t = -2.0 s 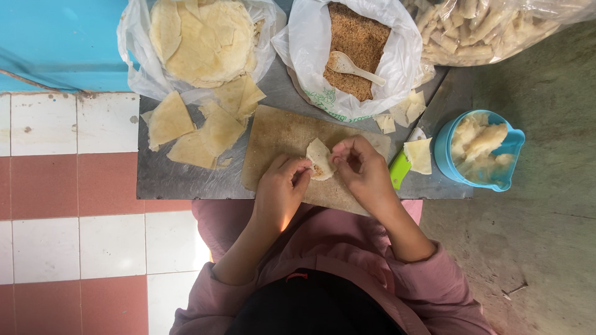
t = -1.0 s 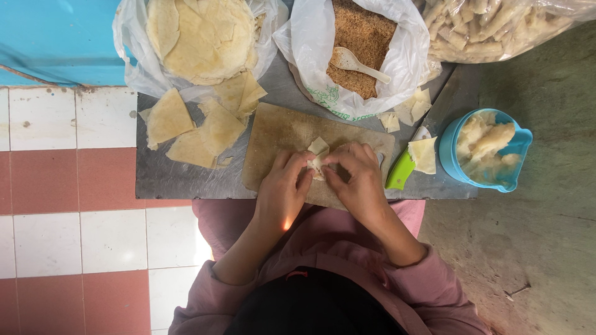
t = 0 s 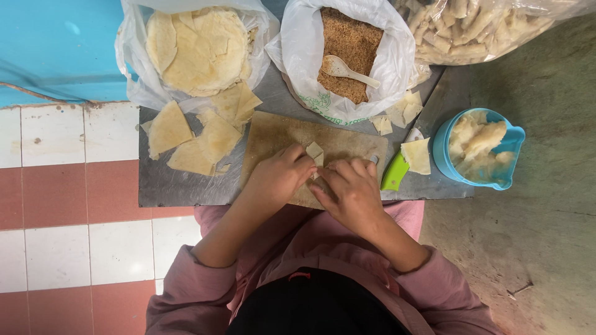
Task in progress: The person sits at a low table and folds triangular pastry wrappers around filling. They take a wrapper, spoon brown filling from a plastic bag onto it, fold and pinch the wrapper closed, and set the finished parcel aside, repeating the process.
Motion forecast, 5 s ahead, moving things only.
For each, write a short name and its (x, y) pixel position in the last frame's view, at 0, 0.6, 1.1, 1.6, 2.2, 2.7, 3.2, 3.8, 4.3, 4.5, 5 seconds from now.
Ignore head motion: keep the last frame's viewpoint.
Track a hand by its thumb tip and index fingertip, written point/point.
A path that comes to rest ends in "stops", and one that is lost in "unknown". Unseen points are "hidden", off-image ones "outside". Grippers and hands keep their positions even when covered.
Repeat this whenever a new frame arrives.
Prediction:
filled pastry wrapper parcel: (315, 160) (314, 155) (314, 152) (314, 151) (314, 147) (313, 146) (313, 138) (312, 120) hidden hidden hidden
triangular pastry wrapper: (218, 136) (218, 136) (218, 136) (218, 136) (218, 136) (218, 136) (218, 136) (218, 136) (218, 136) (212, 134) (253, 132)
left hand: (314, 172)/(307, 170) (309, 170)/(310, 164) (308, 158)/(305, 156) (310, 158)/(304, 155) (308, 161)/(308, 150) (298, 170)/(305, 141) (305, 155)/(307, 126) (241, 137)/(209, 106) (178, 150)/(165, 134) (177, 148)/(170, 134) (233, 156)/(240, 141)
right hand: (317, 186)/(320, 171) (321, 167)/(322, 165) (320, 171)/(318, 160) (323, 160)/(326, 156) (317, 162)/(316, 151) (320, 162)/(317, 146) (320, 152)/(318, 128) (331, 130)/(325, 116) (430, 27)/outside (240, 149)/(233, 136) (259, 130)/(248, 130)

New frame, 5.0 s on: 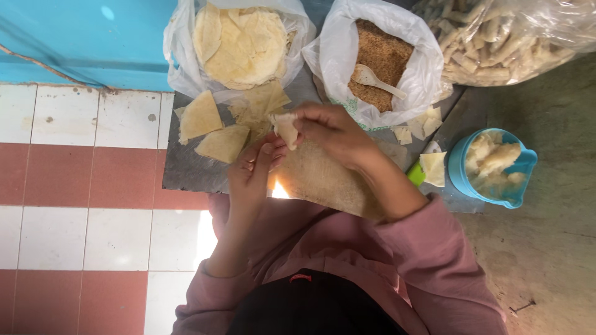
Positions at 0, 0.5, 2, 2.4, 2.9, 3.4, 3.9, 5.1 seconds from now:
triangular pastry wrapper: (286, 128) (329, 155) (359, 155) (377, 171) stops
thin torn pastry sheet: hidden hidden (328, 178) (357, 180) (415, 145) hidden hidden (412, 143)
small pastry scrap: (402, 134) (402, 134) (402, 134) (402, 134) (407, 139) (412, 144) (395, 161) (359, 170)
left hand: (268, 147)/(274, 135) (315, 166)/(315, 157) (329, 176)/(332, 167) (318, 165)/(314, 152) (347, 167)/(346, 158) (329, 159)/(329, 143) (398, 160)/(402, 144) (359, 188)/(358, 159)
right hand: (296, 125)/(285, 125) (333, 158)/(329, 153) (345, 179)/(340, 165) (369, 192)/(365, 181) (444, 131)/(439, 125) (426, 133)/(431, 128) (417, 158)/(410, 147) (375, 174)/(380, 146)

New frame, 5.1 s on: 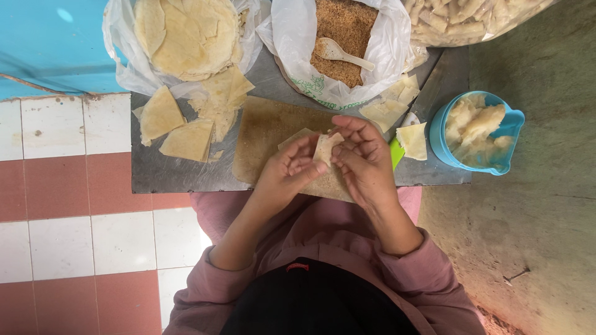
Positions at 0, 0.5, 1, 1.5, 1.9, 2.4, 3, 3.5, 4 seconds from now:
small pastry scrap: (326, 148) (384, 136) (407, 138) (381, 144) (329, 144) (304, 154) stops
left hand: (321, 166)/(319, 136) (301, 146)/(300, 143) (359, 130)/(369, 112) (314, 139)/(310, 127) (281, 135)/(279, 110) (297, 155)/(293, 139) (295, 156)/(294, 155) (281, 151)/(279, 146) (280, 152)/(277, 146)
right hand: (337, 151)/(339, 120) (394, 131)/(409, 110) (414, 140)/(436, 123) (384, 147)/(388, 140) (331, 149)/(329, 138) (312, 152)/(313, 130) (461, 176)/(466, 150) (502, 166)/(484, 148) (470, 159)/(455, 148)

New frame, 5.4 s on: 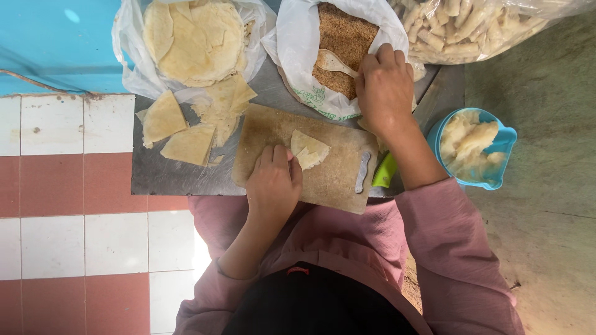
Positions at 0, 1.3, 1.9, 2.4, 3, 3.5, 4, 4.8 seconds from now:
white plastic spoon: (337, 64) (351, 67) (342, 121) (314, 156) (347, 67) stops
ragged stack of round pastry wrappers: (195, 41) (195, 41) (195, 41) (195, 41) (195, 41) (194, 32) (163, 14) (18, 161)
left hand: (294, 160)/(289, 156) (290, 167)/(286, 147) (285, 171)/(280, 150) (279, 174)/(275, 154) (204, 92)/(192, 77) (205, 65)/(186, 24) outside/(124, 8) (8, 187)/outside
right hand: (360, 78)/(364, 70) (382, 61)/(374, 60) (372, 118)/(365, 114) (331, 187)/(322, 174) (365, 89)/(397, 49) (429, 170)/(448, 152) (426, 182)/(442, 165) (162, 53)/(161, 13)

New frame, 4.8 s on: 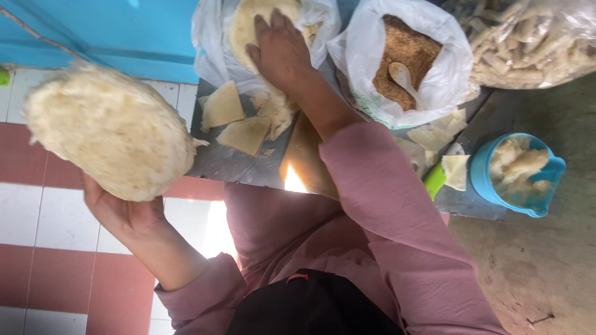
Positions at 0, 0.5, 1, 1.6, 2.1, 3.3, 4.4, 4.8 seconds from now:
ragged stack of round pastry wrappers: (110, 130) (150, 126) (204, 110) (258, 120) (262, 118) (218, 118) (223, 217) (234, 259)
thin stack of round pastry wrappers: hidden hidden hidden hidden hidden (299, 86) (266, 54) (266, 54)
left hand: (104, 154)/(95, 124) (115, 147)/(130, 119) (164, 136)/(179, 113) (248, 142)/(249, 124) (262, 133)/(258, 120) (205, 140)/(193, 109) (252, 256)/(243, 224) (196, 271)/(197, 248)
right hand: (245, 46)/(253, 9) (242, 37)/(247, 34) (249, 69)/(247, 61) (277, 137)/(275, 107) (285, 129)/(285, 123) (325, 77)/(334, 66) (254, 219)/(227, 197) (250, 268)/(236, 238)

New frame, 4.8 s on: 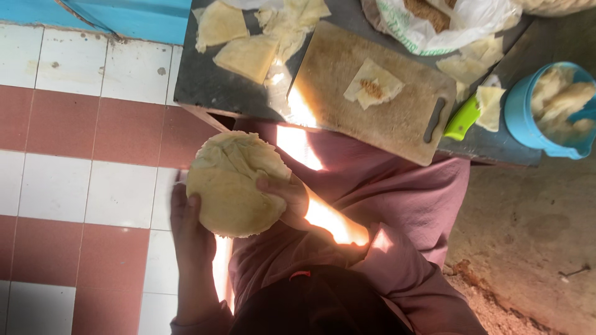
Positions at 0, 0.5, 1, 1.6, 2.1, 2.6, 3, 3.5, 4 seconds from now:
ragged stack of round pastry wrappers: (237, 183) (181, 230) (209, 255) (206, 273) (216, 207) (187, 193) (159, 197) (136, 206) (68, 213)
left hand: (192, 199)/(193, 177) (157, 244)/(164, 220) (178, 269)/(199, 245) (211, 259)/(197, 244) (205, 204)/(199, 176) (151, 207)/(156, 166) (115, 211)/(122, 165) (83, 221)/(89, 173) (28, 230)/(31, 177)
right hand: (259, 184)/(240, 156) (226, 205)/(228, 186) (211, 237)/(204, 230) (280, 261)/(263, 236) (394, 153)/(384, 132) (347, 201)/(327, 182) (336, 187)/(317, 177) (340, 143)/(325, 132) (320, 139)/(308, 138)

